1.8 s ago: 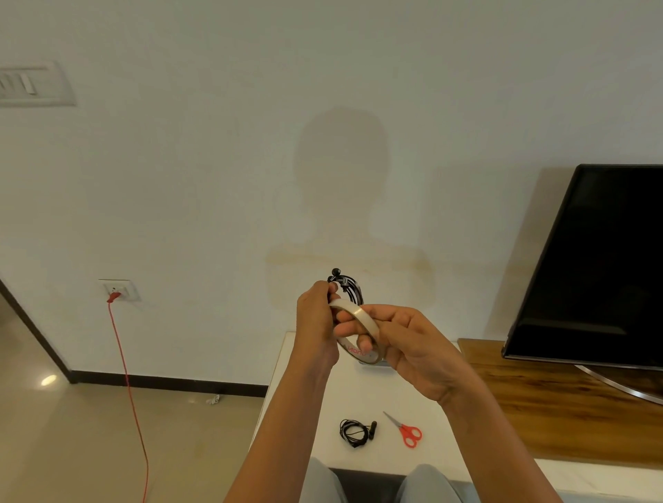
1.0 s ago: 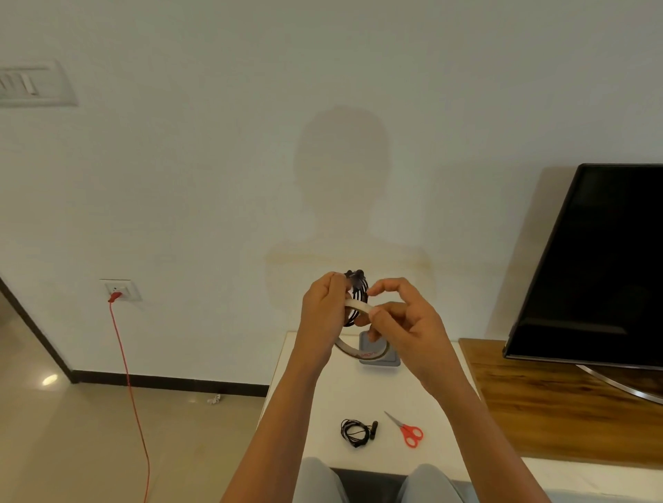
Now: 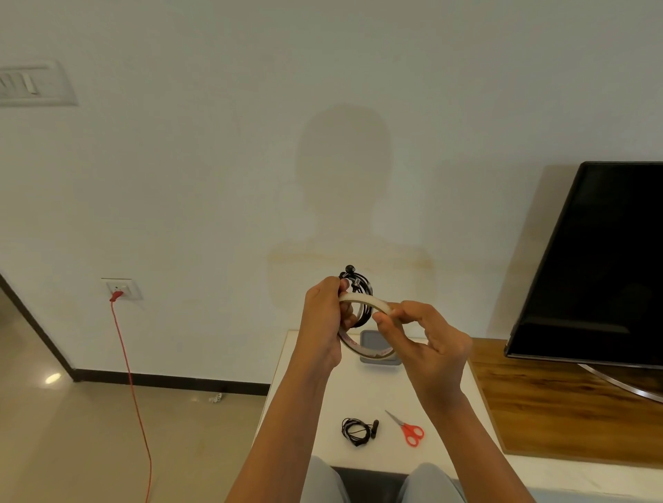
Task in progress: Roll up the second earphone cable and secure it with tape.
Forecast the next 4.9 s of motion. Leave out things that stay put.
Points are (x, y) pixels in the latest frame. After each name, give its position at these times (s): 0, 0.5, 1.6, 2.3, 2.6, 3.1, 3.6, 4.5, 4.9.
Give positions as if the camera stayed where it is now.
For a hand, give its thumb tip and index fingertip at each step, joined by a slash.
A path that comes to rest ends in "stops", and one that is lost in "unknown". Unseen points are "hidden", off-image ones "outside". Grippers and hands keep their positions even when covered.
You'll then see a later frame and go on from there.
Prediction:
coiled black earphone cable: (356, 294) (357, 295) (356, 291) (348, 282) stops
left hand: (340, 287)/(347, 294) (339, 286)/(347, 295) (347, 286)/(346, 292) (330, 272)/(338, 284) (329, 277)/(335, 289) (329, 276)/(336, 289) (331, 279)/(338, 289) stops
right hand: (381, 316)/(391, 307) (379, 313)/(372, 301) (375, 305)/(383, 298) (379, 309)/(367, 311) (374, 316)/(373, 318) (371, 313)/(377, 322) (375, 317)/(375, 319) (373, 312)/(360, 309) (372, 315)/(360, 306)

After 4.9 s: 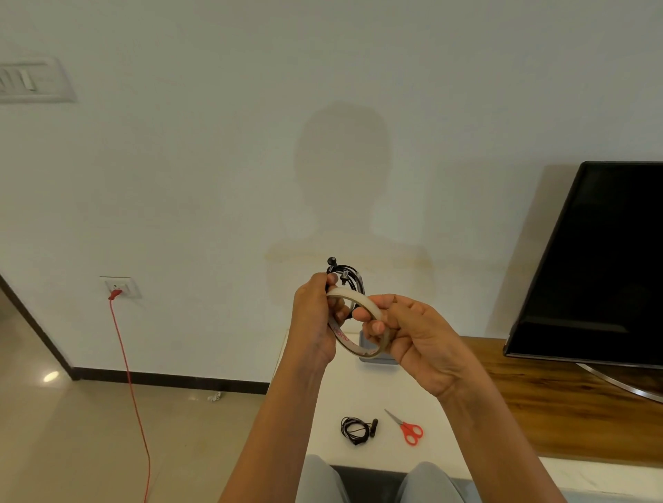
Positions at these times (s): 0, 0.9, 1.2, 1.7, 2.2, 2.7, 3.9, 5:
left hand: (333, 281)/(336, 286) (330, 280)/(331, 285) (329, 281)/(330, 286) (331, 282)/(334, 286) (331, 287)/(323, 297) (337, 273)/(343, 293) (329, 270)/(337, 288) (325, 273)/(335, 286)

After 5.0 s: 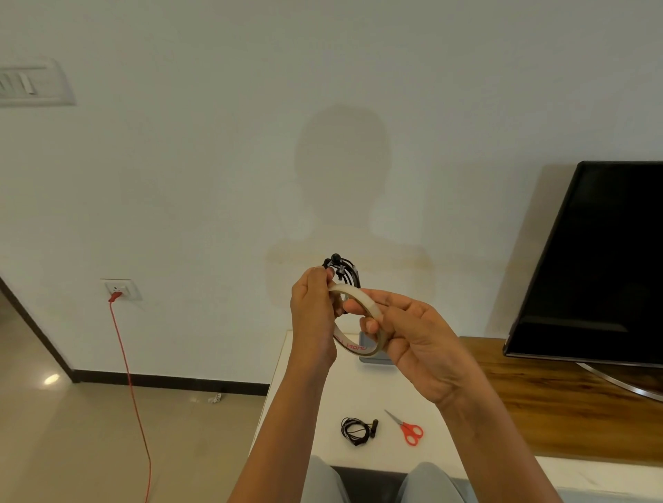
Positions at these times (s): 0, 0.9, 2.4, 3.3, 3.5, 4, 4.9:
right hand: (369, 311)/(351, 298) (377, 310)/(359, 306) (371, 296)/(373, 294) (372, 301)/(377, 299) (377, 293)/(383, 294) (378, 317)/(364, 325) (375, 313)/(362, 320)

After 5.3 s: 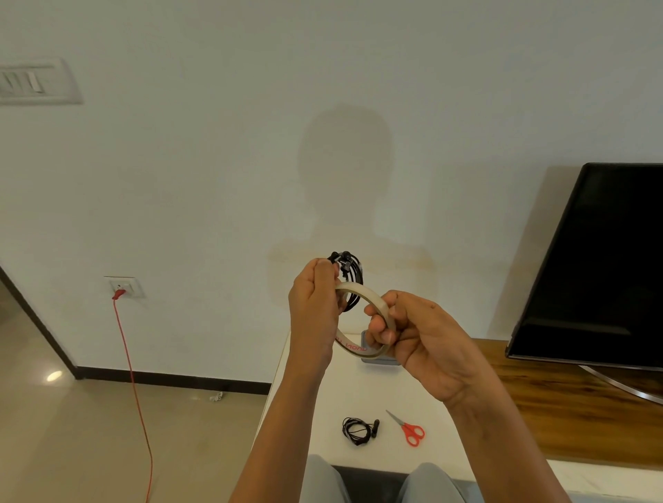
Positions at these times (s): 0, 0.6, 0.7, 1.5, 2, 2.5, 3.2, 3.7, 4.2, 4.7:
roll of beige masking tape: (364, 319) (364, 322) (364, 322) (382, 319) (360, 318) (356, 318) (355, 319) (353, 323) (351, 324) (380, 297)
coiled black earphone cable: (347, 279) (349, 282) (349, 281) (371, 301) (340, 292) (338, 289) (336, 290) (333, 292) (332, 291) (326, 322)
left hand: (326, 267)/(334, 286) (328, 269)/(337, 287) (329, 270)/(337, 289) (364, 299)/(377, 316) (331, 288)/(349, 293) (327, 288)/(343, 306) (325, 292)/(346, 304) (322, 296)/(343, 308) (322, 293)/(339, 303) (327, 293)/(344, 312)
right hand: (382, 312)/(367, 317) (385, 315)/(369, 320) (384, 314)/(368, 319) (388, 293)/(389, 290) (359, 318)/(345, 314) (364, 321)/(344, 330) (362, 322)/(343, 329) (366, 333)/(340, 334) (360, 334)/(334, 331) (370, 309)/(365, 279)

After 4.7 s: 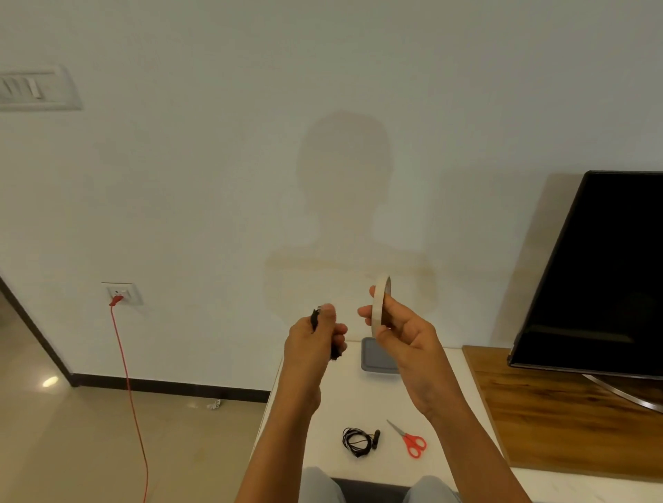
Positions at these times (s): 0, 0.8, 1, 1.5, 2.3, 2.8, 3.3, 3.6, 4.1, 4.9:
roll of beige masking tape: (381, 308) (394, 298) (391, 297) (390, 300) (386, 301) (389, 320) (385, 331) (378, 351) (368, 383) (393, 365)
coiled black earphone cable: (326, 333) (342, 330) (342, 330) (344, 335) (346, 337) (349, 328) (346, 330) (346, 334) (342, 343) (349, 340)
left hand: (327, 304)/(344, 322) (365, 316)/(356, 325) (367, 321)/(355, 328) (366, 327)/(354, 331) (368, 327)/(354, 329) (371, 319)/(350, 327) (367, 333)/(348, 329) (364, 332)/(350, 331) (361, 339)/(355, 340) (350, 336)/(363, 335)
right hand: (371, 321)/(367, 289) (379, 331)/(367, 298) (379, 333)/(367, 300) (376, 332)/(366, 304) (374, 331)/(360, 304) (380, 311)/(369, 311) (394, 307)/(381, 307) (393, 317)/(388, 330) (366, 344)/(359, 340) (359, 334)/(359, 344)

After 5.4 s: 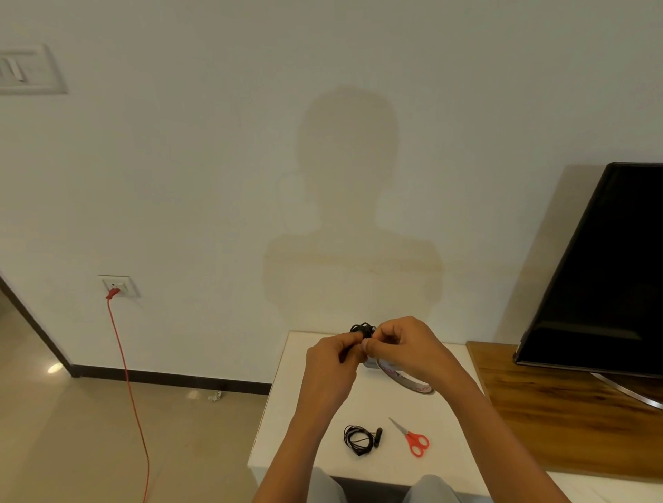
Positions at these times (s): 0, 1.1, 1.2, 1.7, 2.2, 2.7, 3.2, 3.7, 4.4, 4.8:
roll of beige masking tape: (404, 371) (412, 372) (415, 372) (412, 369) (401, 371) (399, 367) (387, 369) (387, 379) (387, 394) (383, 402)
coiled black earphone cable: (360, 340) (367, 355) (366, 356) (364, 357) (362, 360) (359, 360) (356, 357) (346, 376) (348, 395) (350, 405)
left hand: (362, 340)/(376, 342) (368, 349)/(380, 351) (367, 351)/(379, 352) (367, 355)/(374, 351) (361, 358)/(365, 352) (358, 357)/(364, 359) (358, 349)/(365, 355) (351, 367)/(351, 374) (354, 392)/(353, 395) (355, 400)/(355, 406)
right hand: (363, 342)/(371, 356) (374, 344)/(375, 355) (378, 346)/(377, 357) (369, 347)/(375, 353) (363, 354)/(368, 354) (362, 354)/(367, 350) (353, 350)/(360, 350) (372, 384)/(367, 374) (367, 412)/(369, 389) (401, 421)/(403, 419)

